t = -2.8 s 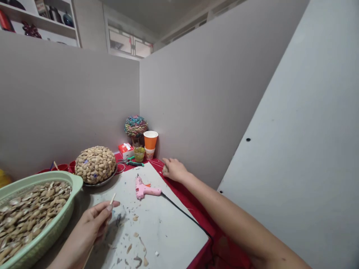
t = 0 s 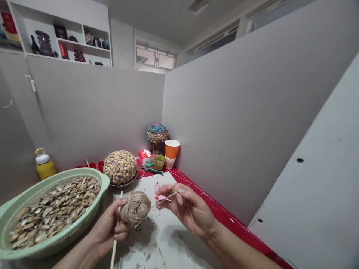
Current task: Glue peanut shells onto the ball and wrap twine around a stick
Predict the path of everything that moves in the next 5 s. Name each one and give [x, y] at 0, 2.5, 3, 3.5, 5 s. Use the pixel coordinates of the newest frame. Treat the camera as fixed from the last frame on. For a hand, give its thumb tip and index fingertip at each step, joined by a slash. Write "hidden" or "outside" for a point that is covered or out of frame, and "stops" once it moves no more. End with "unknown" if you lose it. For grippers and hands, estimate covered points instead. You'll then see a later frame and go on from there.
ball of jute twine: [135, 208] [135, 214] [136, 212] [138, 209] [179, 175]
thin wooden stick: [117, 229] [111, 251] [114, 249] [118, 248] [126, 243]
left hand: [128, 200]/[131, 209] [126, 214]/[130, 212] unknown

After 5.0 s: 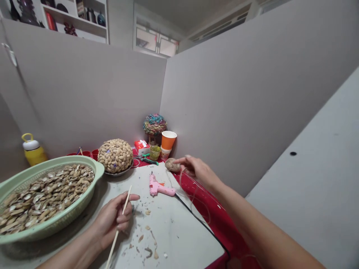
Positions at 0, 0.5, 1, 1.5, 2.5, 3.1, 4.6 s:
thin wooden stick: [119, 228] [115, 241] [119, 233] [121, 226] [135, 228] [135, 230] [143, 218]
left hand: [128, 193]/[136, 197] [137, 203]/[140, 214] [139, 201]/[135, 212] [133, 195]/[136, 205] [146, 208]/[148, 227] [151, 215]/[148, 223] [152, 211]/[147, 221]
right hand: [184, 157]/[173, 165] [142, 193]/[136, 190] [143, 203]/[138, 195] [153, 189]/[153, 192] [155, 210]/[157, 212] [154, 208]/[153, 213] [150, 201]/[155, 208]

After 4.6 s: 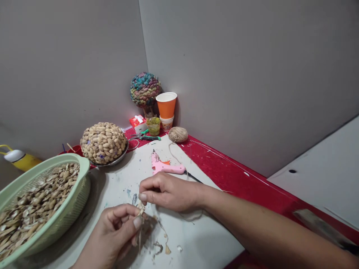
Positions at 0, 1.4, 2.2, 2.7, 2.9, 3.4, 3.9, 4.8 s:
thin wooden stick: [135, 224] [126, 209] [131, 216] [127, 205] [127, 207] [127, 215] [123, 201] [124, 204]
left hand: [145, 215]/[144, 223] [136, 202]/[136, 213] [139, 219]/[143, 222] [134, 209]/[138, 213] [145, 221]/[148, 232] [132, 220]/[140, 209] [129, 204]/[134, 198] [130, 208]/[135, 208]
right hand: [141, 200]/[149, 207] [151, 206]/[162, 208] [143, 206]/[155, 213] [147, 214]/[150, 220] [148, 219]/[150, 224] [141, 209]/[152, 216] [143, 203]/[152, 210] [144, 204]/[153, 212]

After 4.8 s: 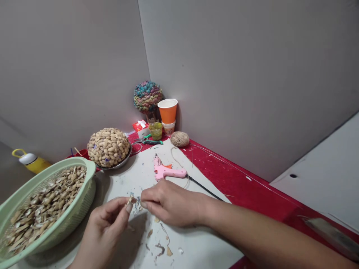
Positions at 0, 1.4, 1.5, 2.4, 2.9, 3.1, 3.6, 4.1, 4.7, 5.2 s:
thin wooden stick: [128, 205] [112, 225] [120, 222] [132, 184] [130, 186] [131, 185] [131, 185] [130, 190] [132, 189] [134, 186]
left hand: [134, 208]/[138, 208] [120, 181]/[118, 173] [123, 172]/[119, 166] [98, 156]/[100, 156] [92, 171]/[93, 167] [90, 174]/[93, 173] [87, 173]/[90, 170] [85, 177]/[91, 170] [86, 172]/[89, 171] [88, 168]/[92, 169]
right hand: [147, 205]/[155, 212] [143, 195]/[140, 190] [134, 221]/[144, 214] [134, 189]/[134, 199] [136, 193]/[137, 192] [136, 192]/[138, 189] [137, 190]/[137, 192] [137, 192]/[135, 201] [135, 193]/[148, 201] [133, 197]/[139, 192]

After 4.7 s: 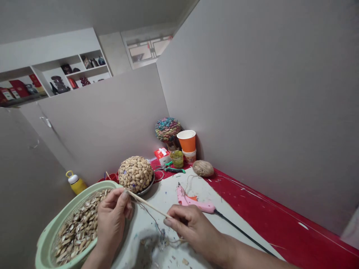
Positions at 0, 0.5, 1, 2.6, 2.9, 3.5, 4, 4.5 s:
thin wooden stick: [162, 214] [162, 211] [161, 215] [160, 214] [155, 197] [146, 195] [157, 206] [158, 206]
right hand: [164, 219]/[176, 230] [162, 222]/[167, 219] [164, 215]/[166, 230] [164, 217]/[168, 233] [157, 204]/[160, 201] [147, 199]/[154, 202] [157, 204]/[159, 217] [158, 206]/[162, 220]

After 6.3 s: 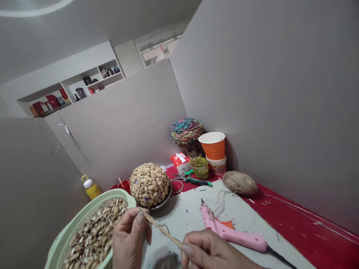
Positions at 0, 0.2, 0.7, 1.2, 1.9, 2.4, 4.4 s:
left hand: [142, 212]/[146, 214] [142, 212]/[146, 214] [141, 214]/[146, 218] [142, 214]/[145, 221] [141, 214]/[145, 222] [140, 214]/[144, 221] [140, 213]/[139, 212]
right hand: [179, 240]/[182, 266] [176, 248]/[187, 249] [183, 238]/[187, 265] [179, 245]/[194, 258] [179, 246]/[192, 258] [177, 253]/[187, 258] [179, 244]/[195, 258]

